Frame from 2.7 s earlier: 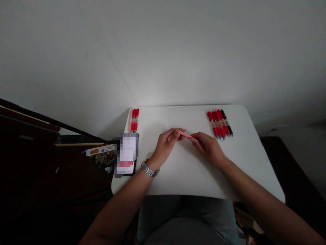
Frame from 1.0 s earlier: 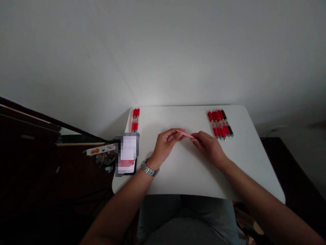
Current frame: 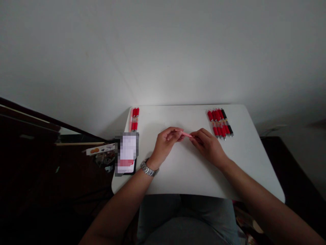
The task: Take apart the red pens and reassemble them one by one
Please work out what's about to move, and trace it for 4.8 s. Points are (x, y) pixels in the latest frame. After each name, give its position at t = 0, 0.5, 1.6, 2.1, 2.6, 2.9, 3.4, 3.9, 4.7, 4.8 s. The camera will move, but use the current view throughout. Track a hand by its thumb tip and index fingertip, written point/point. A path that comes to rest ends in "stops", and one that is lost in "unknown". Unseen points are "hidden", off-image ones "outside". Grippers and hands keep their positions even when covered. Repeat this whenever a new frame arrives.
short pink pen grip section: (184, 133) (182, 132) (183, 132) (182, 131) (179, 130) (177, 128) (172, 126) (166, 126) (170, 129) (170, 129)
left hand: (181, 133)/(183, 131) (184, 134)/(184, 132) (183, 134)/(186, 130) (183, 134)/(185, 132) (179, 131)/(180, 131) (177, 129)/(179, 127) (171, 127)/(173, 125) (166, 124)/(168, 125) (171, 131)/(174, 127) (172, 131)/(174, 128)
right hand: (191, 140)/(189, 138) (191, 141)/(190, 135) (193, 139)/(187, 135) (193, 140)/(187, 134) (192, 141)/(190, 135) (193, 140)/(189, 136) (193, 140)/(190, 136) (195, 138)/(192, 135) (195, 137)/(194, 131) (195, 137)/(194, 131)

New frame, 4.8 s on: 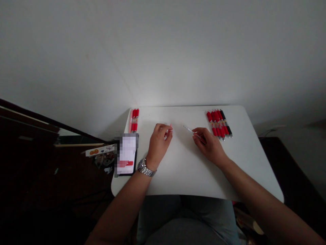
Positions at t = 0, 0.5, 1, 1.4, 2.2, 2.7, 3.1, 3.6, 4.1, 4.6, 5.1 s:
white ink refill: (191, 131) (191, 131) (191, 131) (191, 131) (187, 136) (187, 136) (190, 135) stops
small metal pen spring: (185, 127) (185, 127) (185, 126) (184, 127) (180, 132) (178, 132) (174, 126) (169, 126) (167, 127) (164, 132) (164, 133)
left hand: (171, 132)/(174, 129) (172, 133)/(175, 132) (172, 133)/(175, 130) (171, 133)/(174, 129) (179, 135)/(179, 131) (180, 134)/(179, 132) (172, 128)/(171, 127) (170, 128)/(167, 126) (167, 130)/(168, 125) (168, 132)/(169, 128) (168, 132)/(170, 127)
right hand: (194, 138)/(193, 132) (194, 138)/(193, 132) (194, 138)/(193, 132) (194, 138)/(193, 133) (192, 142)/(190, 138) (192, 143)/(189, 139) (193, 141)/(191, 137) stops

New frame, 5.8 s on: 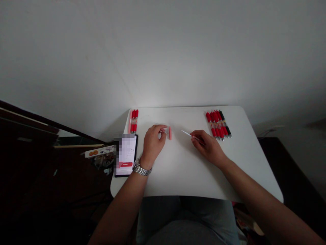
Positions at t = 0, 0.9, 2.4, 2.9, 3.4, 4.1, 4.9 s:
white ink refill: (190, 135) (187, 136) (165, 129) (165, 132) (167, 130) (167, 129) (169, 125)
left hand: (163, 133)/(168, 128) (183, 140)/(183, 136) (165, 127)/(161, 119) (165, 130)/(165, 124) (166, 132)/(168, 128) (168, 130)/(168, 128) (184, 141)/(185, 138)

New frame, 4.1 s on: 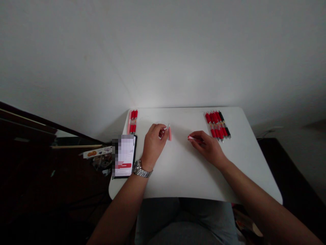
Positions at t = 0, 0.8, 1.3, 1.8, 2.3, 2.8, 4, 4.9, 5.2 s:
pink-red pen body: (195, 140) (191, 141) (190, 141) (188, 136) stops
left hand: (167, 131)/(167, 128) (183, 142)/(185, 139) (182, 141)/(183, 140) (176, 136)/(177, 134) (176, 136)/(177, 134) (177, 138)/(178, 135) (177, 139)/(178, 137) (172, 137)/(176, 135) (172, 136)/(175, 134)

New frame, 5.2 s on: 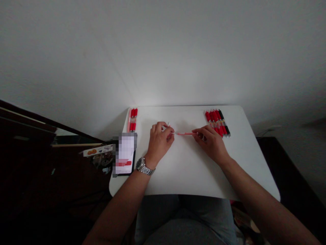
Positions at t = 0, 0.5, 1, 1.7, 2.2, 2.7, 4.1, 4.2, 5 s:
left hand: (172, 135)/(174, 132) (175, 136)/(176, 132) (176, 137)/(177, 135) (175, 135)/(175, 133) (174, 134)/(174, 131) (164, 127)/(162, 130) (164, 127)/(163, 129) (164, 127)/(164, 128) (170, 130)/(170, 130)

